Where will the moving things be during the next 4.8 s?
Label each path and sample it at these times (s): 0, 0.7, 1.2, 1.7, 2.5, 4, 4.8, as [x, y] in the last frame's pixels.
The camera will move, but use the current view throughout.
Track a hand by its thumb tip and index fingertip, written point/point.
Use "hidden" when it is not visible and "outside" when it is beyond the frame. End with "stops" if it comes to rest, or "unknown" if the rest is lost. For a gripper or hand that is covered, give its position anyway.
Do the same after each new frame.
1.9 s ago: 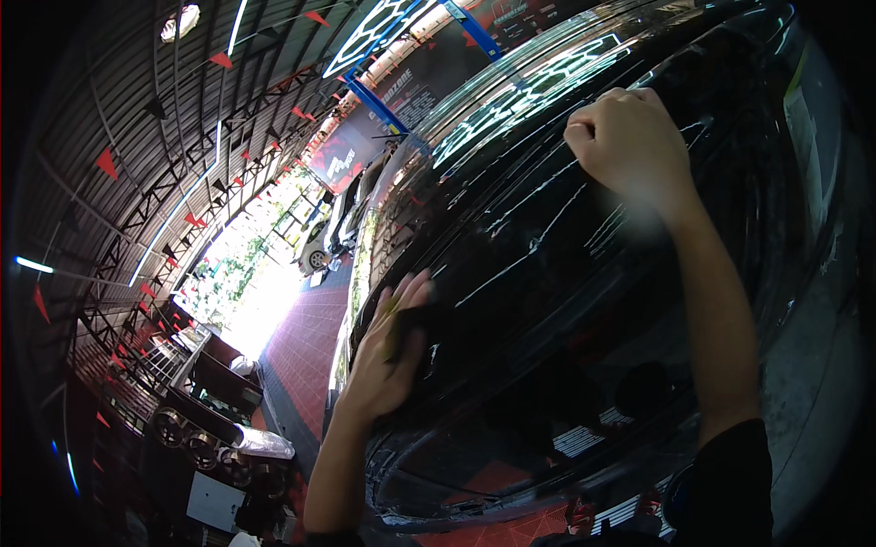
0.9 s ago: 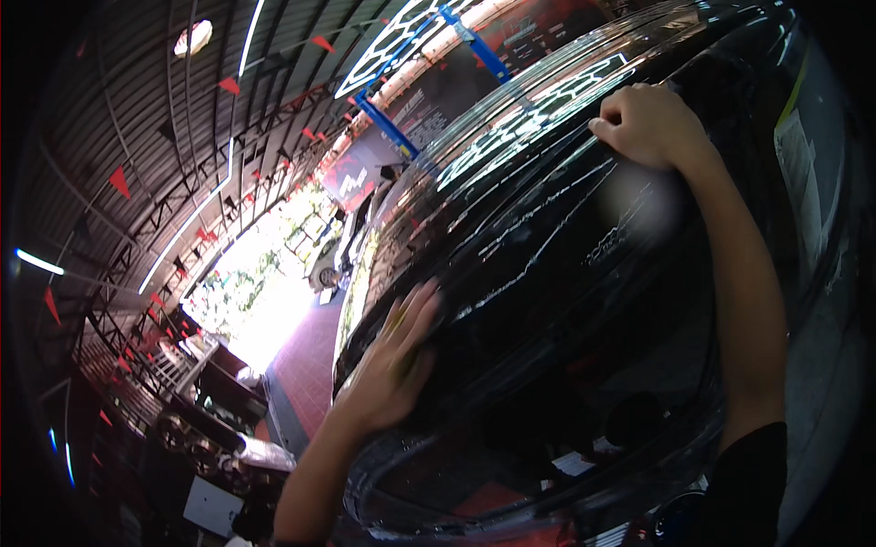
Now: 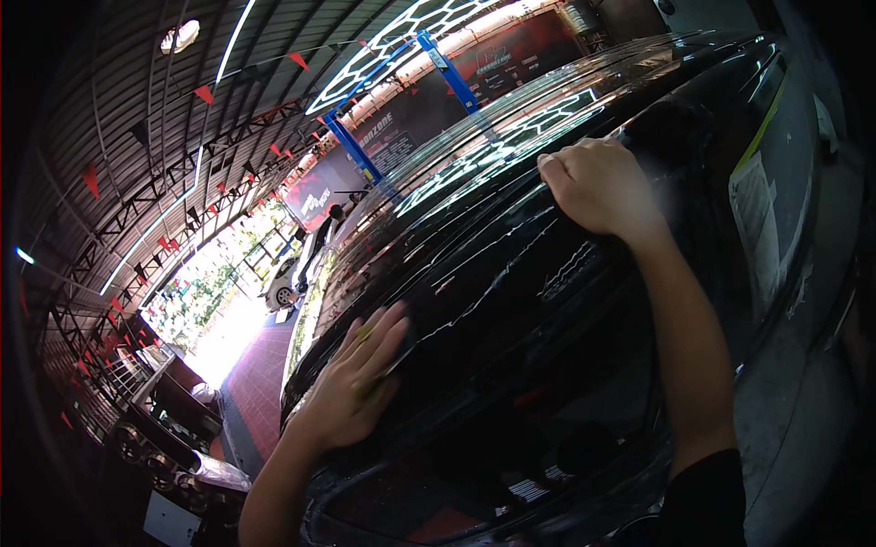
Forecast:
folded dark gray and yellow sandpaper: [375, 358] [505, 254] [437, 319] [538, 239] [405, 387] [419, 352] [566, 240]
left hand: [396, 377]/[407, 320] [500, 295]/[500, 231] [434, 357]/[435, 292] [530, 288]/[521, 212] [430, 401]/[420, 333] [440, 364]/[455, 309] [558, 277]/[571, 220]
right hand: [549, 159]/[565, 178] [565, 152]/[571, 172] [571, 148]/[573, 161] [573, 122]/[575, 141] [595, 114]/[597, 135] [589, 128]/[598, 145] [564, 141]/[564, 160]

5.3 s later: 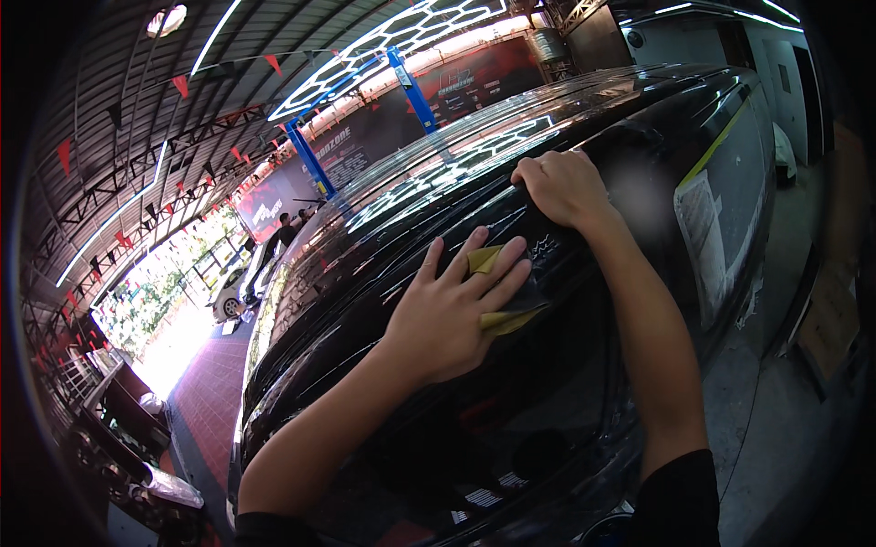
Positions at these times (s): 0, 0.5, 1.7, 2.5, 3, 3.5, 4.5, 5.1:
folded dark gray and yellow sandpaper: [502, 293] [449, 339] [355, 406] [369, 405] [340, 436] [383, 383] [541, 475] [491, 519]
left hand: [478, 331]/[507, 272] [444, 374]/[466, 309] [388, 419]/[395, 363] [374, 439]/[359, 386] [350, 461]/[331, 414] [385, 426]/[378, 369] [552, 469]/[558, 473] [477, 513]/[473, 530]
right hand: [528, 166]/[529, 180] [528, 160]/[530, 178] [537, 159]/[539, 171] [596, 135]/[584, 138] [587, 128]/[580, 136] [577, 137]/[572, 146] [527, 522]/[507, 480] [485, 524]/[473, 501]

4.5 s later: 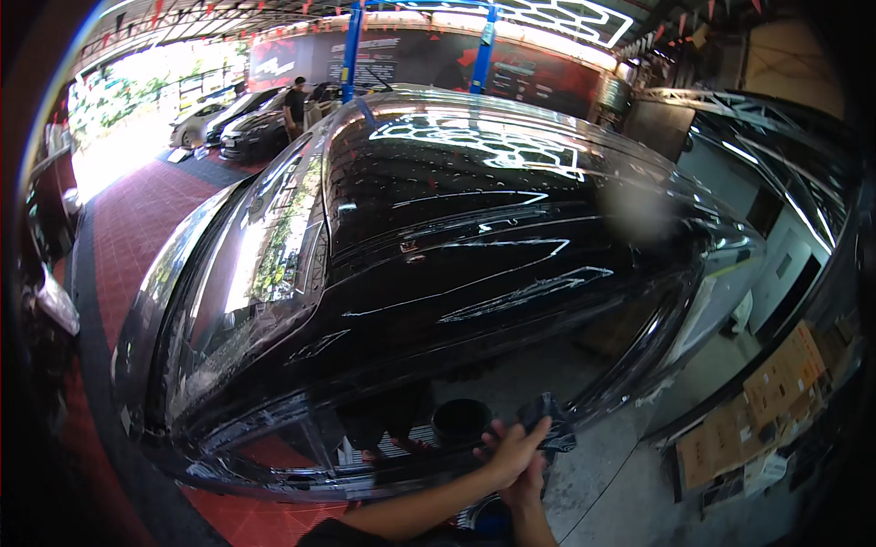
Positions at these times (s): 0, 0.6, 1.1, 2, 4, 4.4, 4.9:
folded dark gray and yellow sandpaper: [546, 423] [514, 451] [559, 456] [421, 355] [693, 269] [647, 269] [614, 278]
left hand: [546, 422]/[540, 429] [507, 442]/[500, 458] [468, 465]/[475, 462] [297, 255]/[294, 257] [315, 272]/[308, 260] [379, 298]/[379, 283] [321, 403]/[323, 377]
right hand: [552, 455]/[520, 420] [510, 454]/[481, 434] [556, 455]/[542, 457] [432, 350]/[450, 298] [667, 267]/[675, 260] [631, 275]/[644, 256] [596, 307]/[616, 268]

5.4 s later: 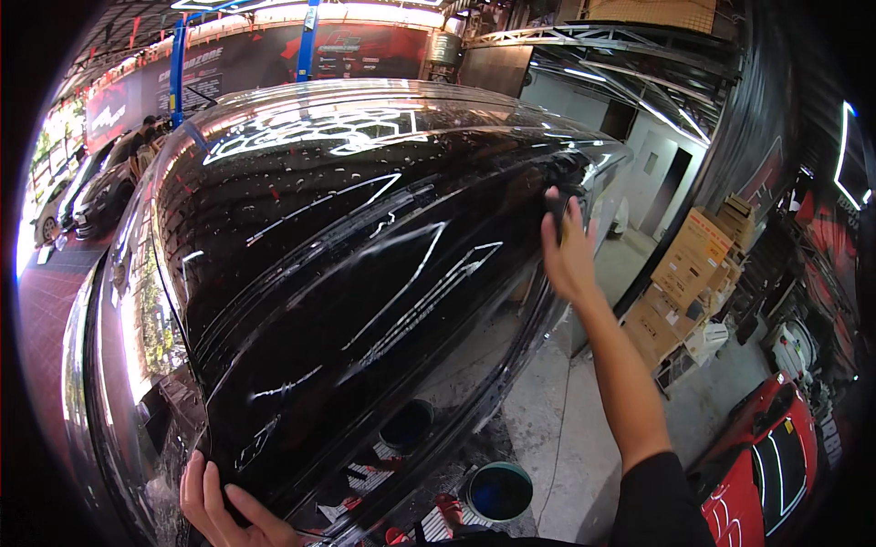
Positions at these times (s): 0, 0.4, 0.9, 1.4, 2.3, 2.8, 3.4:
folded dark gray and yellow sandpaper: [558, 215] [502, 217] [540, 191] [505, 198] [534, 179] [507, 172] [553, 172]
left hand: [222, 486]/[203, 462] [223, 490]/[201, 461] [233, 482]/[206, 452] [231, 477]/[206, 447] [229, 420]/[213, 399] [267, 300]/[231, 293] [268, 287]/[229, 290]
right hand: [532, 231]/[543, 196] [480, 239]/[477, 198] [512, 207]/[513, 177] [482, 217]/[481, 187] [524, 184]/[529, 170] [505, 173]/[515, 162] [542, 177]/[559, 171]

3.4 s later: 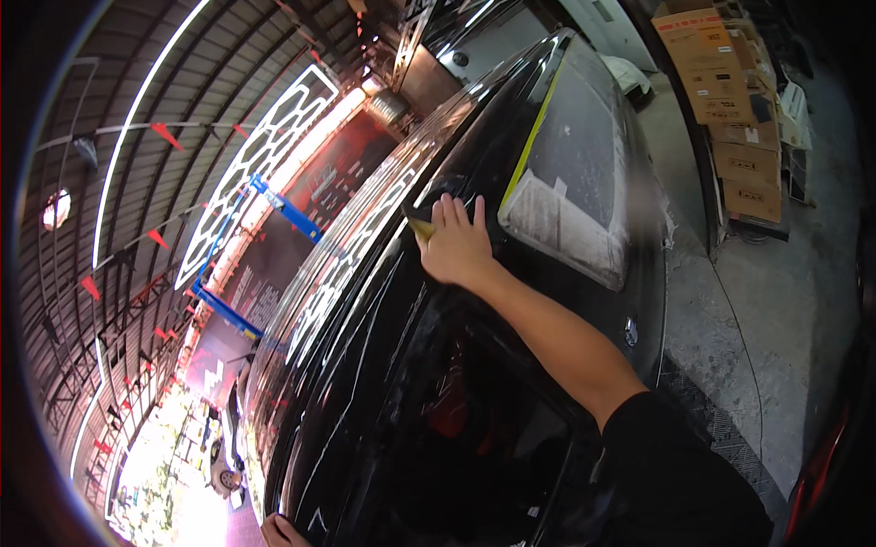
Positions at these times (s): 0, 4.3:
folded dark gray and yellow sandpaper: [426, 224] [378, 444]
left hand: [279, 517]/[278, 517] [289, 538]/[288, 531]
right hand: [416, 248]/[434, 211] [369, 423]/[347, 413]

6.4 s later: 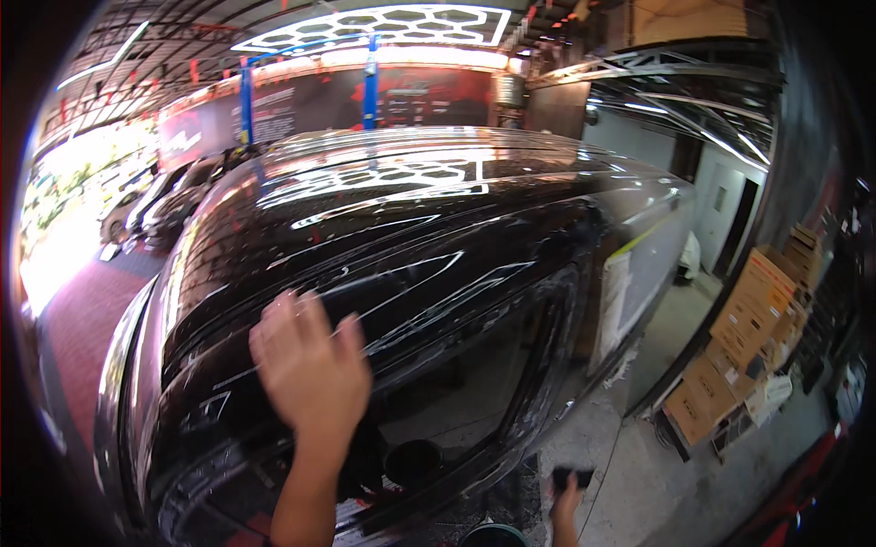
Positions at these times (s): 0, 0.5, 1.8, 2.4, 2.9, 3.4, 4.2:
folded dark gray and yellow sandpaper: [571, 479] [559, 491] [364, 528] [206, 515] [229, 466] [216, 466] [185, 481]
left hand: [350, 319]/[312, 293] [591, 422]/[586, 410] [355, 528]/[371, 519] [209, 507]/[167, 489] [243, 478]/[215, 437] [222, 473]/[221, 423] [194, 481]/[199, 447]
right hand: [574, 472]/[564, 471] [566, 485]/[554, 486] [380, 518]/[386, 519] [365, 444]/[359, 444] [418, 281]/[417, 253] [397, 286]/[406, 259] [404, 245]/[419, 236]

